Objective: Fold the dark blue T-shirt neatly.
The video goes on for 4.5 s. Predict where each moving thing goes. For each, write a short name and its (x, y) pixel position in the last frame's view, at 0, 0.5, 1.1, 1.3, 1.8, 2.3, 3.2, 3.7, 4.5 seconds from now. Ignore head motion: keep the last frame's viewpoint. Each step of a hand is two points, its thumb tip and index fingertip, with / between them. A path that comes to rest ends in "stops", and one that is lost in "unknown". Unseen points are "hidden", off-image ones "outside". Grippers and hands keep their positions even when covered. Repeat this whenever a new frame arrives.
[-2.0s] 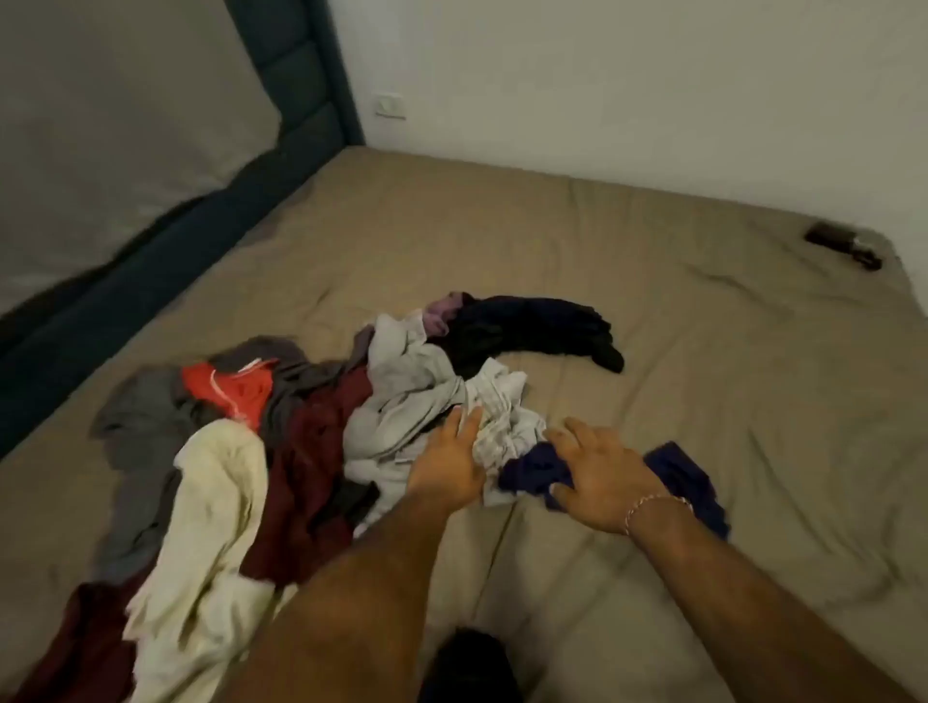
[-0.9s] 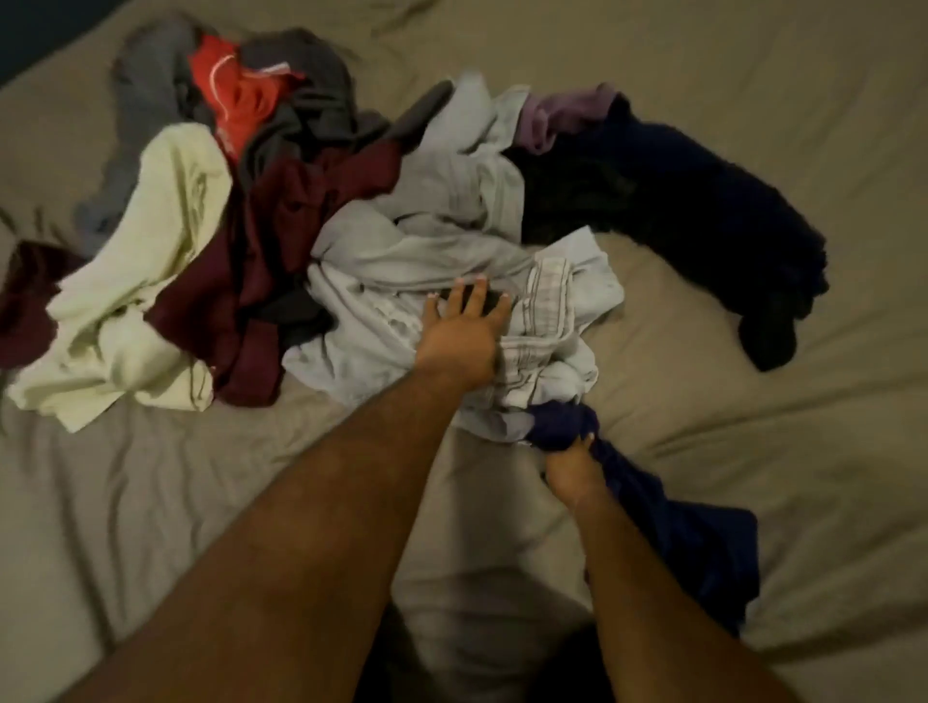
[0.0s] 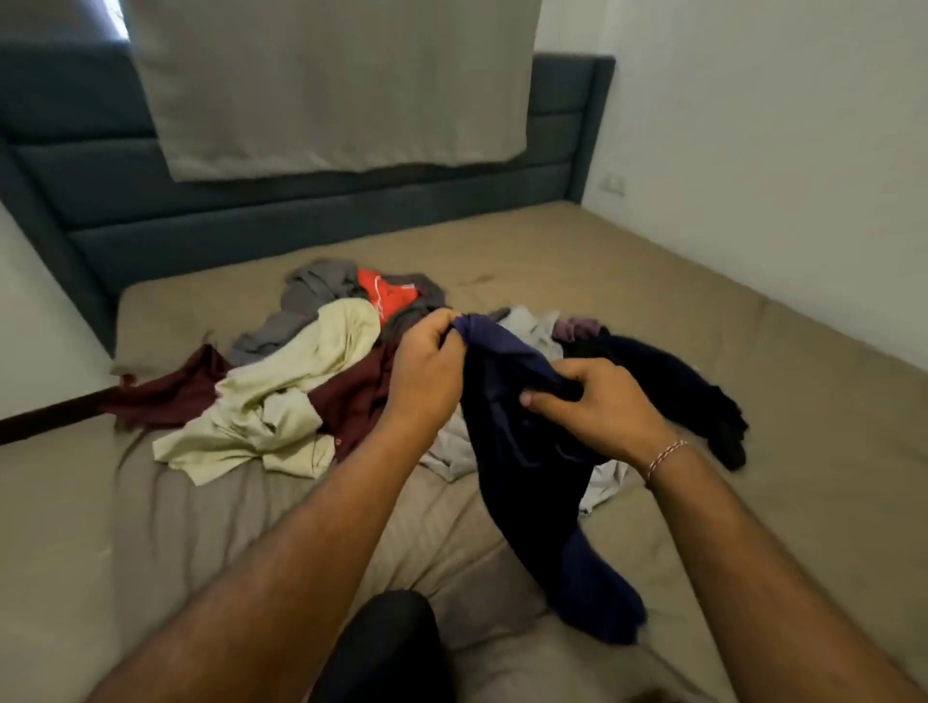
dark blue T-shirt: (529, 471) (438, 499) (462, 529) (442, 529) (487, 490) (522, 508) (558, 427) (556, 419) (554, 296)
left hand: (464, 331)/(474, 347) (340, 251)/(329, 245) (496, 423)/(506, 413) (464, 422)/(481, 411) (378, 324)/(391, 303) (333, 325)/(322, 358) (487, 530)/(462, 505) (475, 462)/(486, 461) (408, 308)/(414, 271)
right hand: (524, 393)/(535, 396) (636, 434)/(651, 426) (539, 447)/(543, 413) (485, 541)/(493, 544) (532, 450)/(551, 467) (666, 524)/(646, 525) (637, 569)/(621, 519) (630, 485)/(637, 489) (770, 372)/(767, 349)

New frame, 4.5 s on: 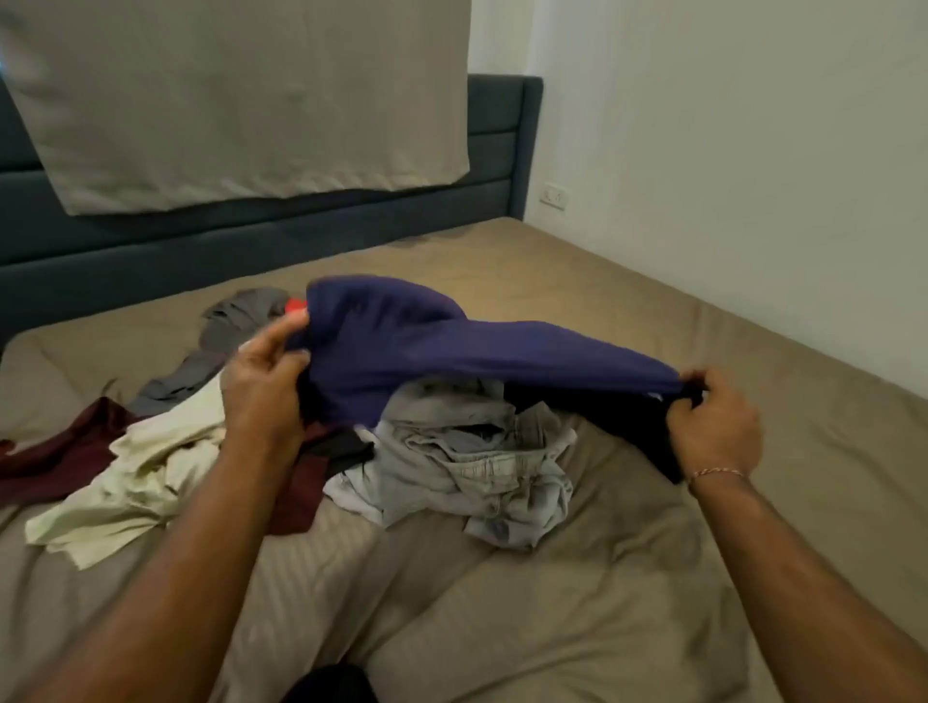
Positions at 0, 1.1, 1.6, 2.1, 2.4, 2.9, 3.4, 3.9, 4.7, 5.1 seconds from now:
dark blue T-shirt: (457, 345) (483, 466) (496, 460) (488, 458) (471, 493) (469, 603) (488, 605) (501, 606) (466, 647) (432, 620)
left hand: (306, 364)/(308, 323) (347, 436)/(356, 430) (357, 490)/(336, 498) (327, 465)/(324, 462) (272, 504)/(264, 506) (270, 612)/(240, 584) (481, 543)/(507, 517) (433, 501)/(438, 500) (295, 659)/(298, 628) (513, 668)/(509, 630)
right hand: (689, 404)/(684, 380) (647, 563)/(640, 559) (638, 566)/(675, 583) (648, 562)/(655, 562) (688, 610)/(697, 614) (675, 680)/(714, 676) (572, 573)/(576, 534) (622, 559)/(616, 551) (649, 695)/(664, 672) (655, 690)/(683, 678)

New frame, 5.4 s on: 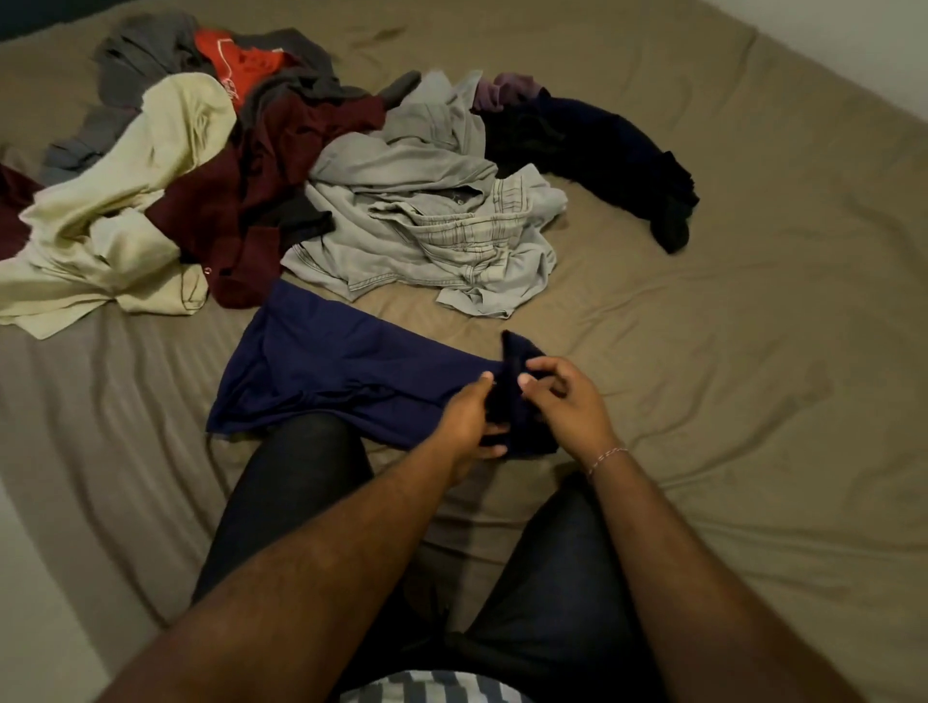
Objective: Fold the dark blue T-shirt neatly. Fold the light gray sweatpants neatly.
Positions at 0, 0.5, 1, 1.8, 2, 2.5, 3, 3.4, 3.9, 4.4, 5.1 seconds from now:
dark blue T-shirt: (384, 377) (375, 377) (511, 379) (443, 370) (409, 376) (415, 327) (683, 324) (688, 331) stops
light gray sweatpants: (428, 225) (428, 225) (428, 225) (428, 225) (428, 225) (428, 225) (428, 225) (433, 215) (427, 196) (408, 231) (327, 232)
left hand: (489, 374)/(501, 386) (487, 403)/(476, 377) (596, 386)/(591, 382) (412, 343)/(422, 342) (363, 344)/(364, 341) (453, 324)/(458, 339) (621, 333)/(632, 329) (478, 288)/(476, 279) (416, 237)/(423, 241) (391, 260)/(383, 243) (154, 144)/(165, 150)
right hand: (522, 383)/(529, 374) (502, 403)/(512, 400) (703, 375)/(707, 370) (464, 349)/(479, 330) (443, 341)/(454, 334) (447, 387)/(434, 351) (688, 400)/(684, 355) (540, 307)/(534, 273) (465, 256)/(460, 237) (424, 293)/(431, 285) (333, 197)/(343, 194)

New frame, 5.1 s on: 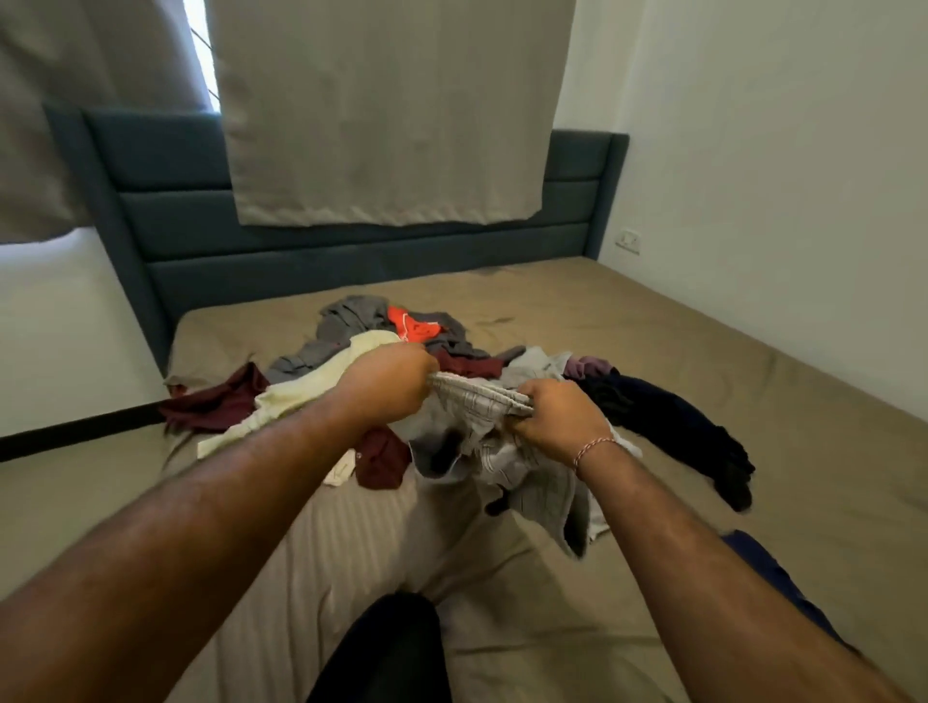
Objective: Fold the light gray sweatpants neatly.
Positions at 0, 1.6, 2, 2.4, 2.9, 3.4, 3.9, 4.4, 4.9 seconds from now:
light gray sweatpants: (486, 442) outside outside (506, 60) (549, 211) (513, 318) outside (536, 429) (538, 465)

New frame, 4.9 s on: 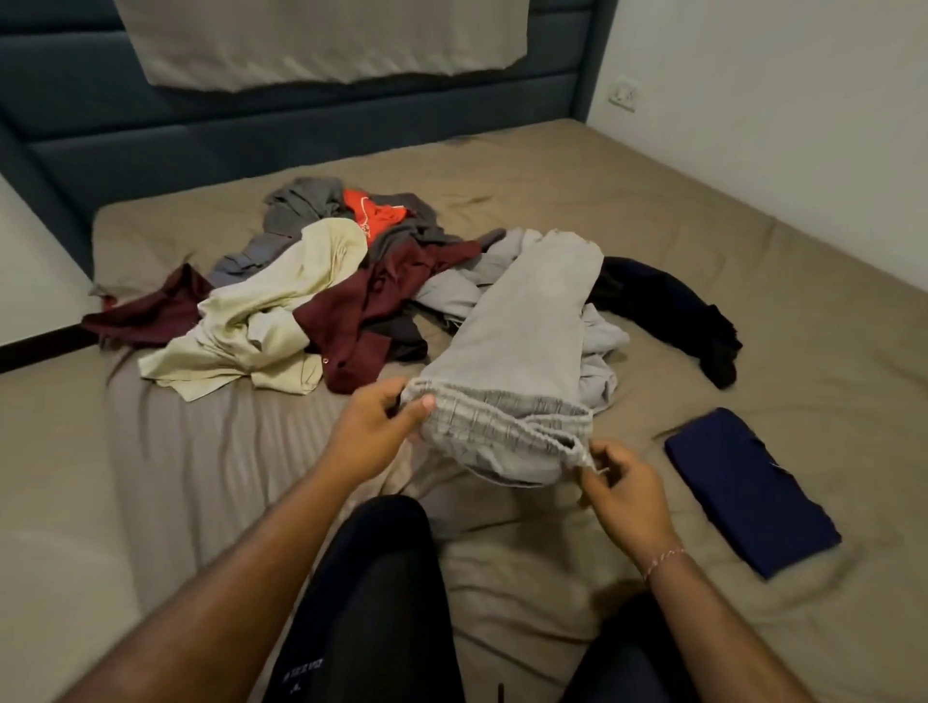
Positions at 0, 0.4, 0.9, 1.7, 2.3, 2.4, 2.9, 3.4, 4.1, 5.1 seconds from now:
light gray sweatpants: (519, 362) (521, 340) (516, 335) (535, 507) (531, 437) (531, 431) (532, 436) (531, 472) (524, 426) (529, 426)
left hand: (432, 395)/(436, 400) (462, 394)/(447, 348) (441, 402)/(442, 379) (446, 507)/(451, 509) (492, 531)/(496, 456) (487, 510)/(496, 442) (496, 502)/(494, 471) (487, 537)/(494, 509) (483, 390)/(469, 365) (471, 416)/(471, 433)
right hand: (573, 465)/(570, 454) (550, 422)/(567, 377) (553, 419)/(534, 387) (626, 601)/(597, 575) (526, 548)/(527, 471) (536, 523)/(531, 453) (546, 514)/(530, 462) (556, 566)/(535, 502) (563, 440)/(555, 398) (584, 458)/(588, 461)

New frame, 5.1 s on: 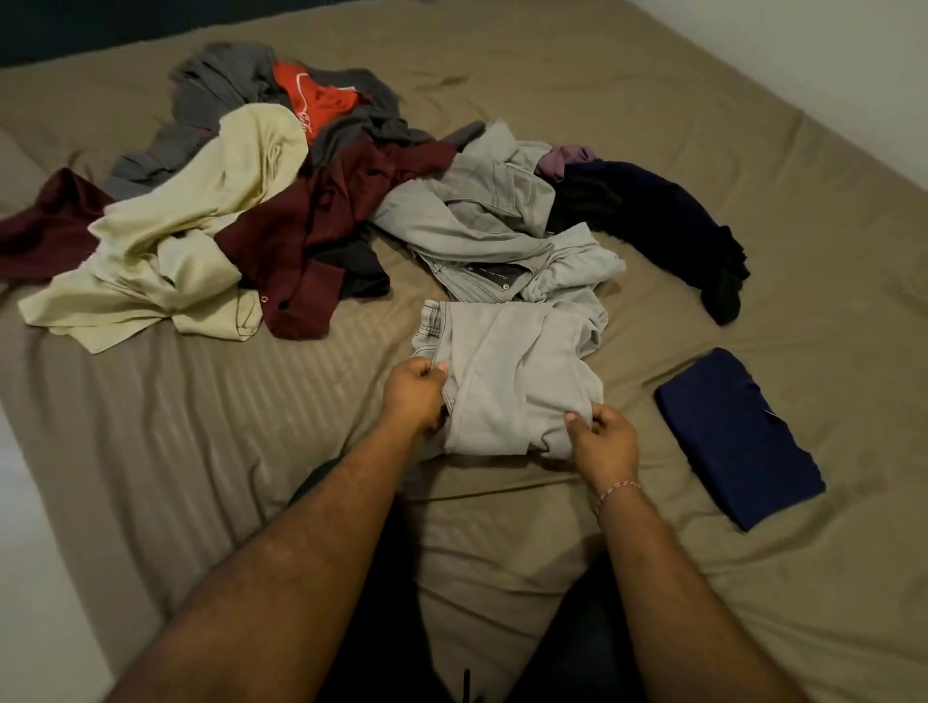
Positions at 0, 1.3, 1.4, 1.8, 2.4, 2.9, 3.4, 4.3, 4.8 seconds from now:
light gray sweatpants: (508, 380) (512, 381) (509, 386) (512, 387) (507, 386) (512, 392) (510, 395) (496, 405) (514, 401)
left hand: (440, 367)/(440, 388) (439, 392)/(443, 408) (402, 390)/(409, 401) (428, 392)/(428, 397) (517, 481)/(538, 427) (453, 405)/(456, 411) (447, 379)/(451, 389) (467, 327)/(462, 344) (447, 322)/(440, 328)
right hand: (568, 415)/(572, 417) (583, 416)/(581, 434) (597, 417)/(598, 436) (570, 440)/(599, 430) (511, 433)/(513, 431) (545, 427)/(538, 411) (562, 466)/(551, 438) (506, 338)/(520, 340) (578, 342)/(590, 347)

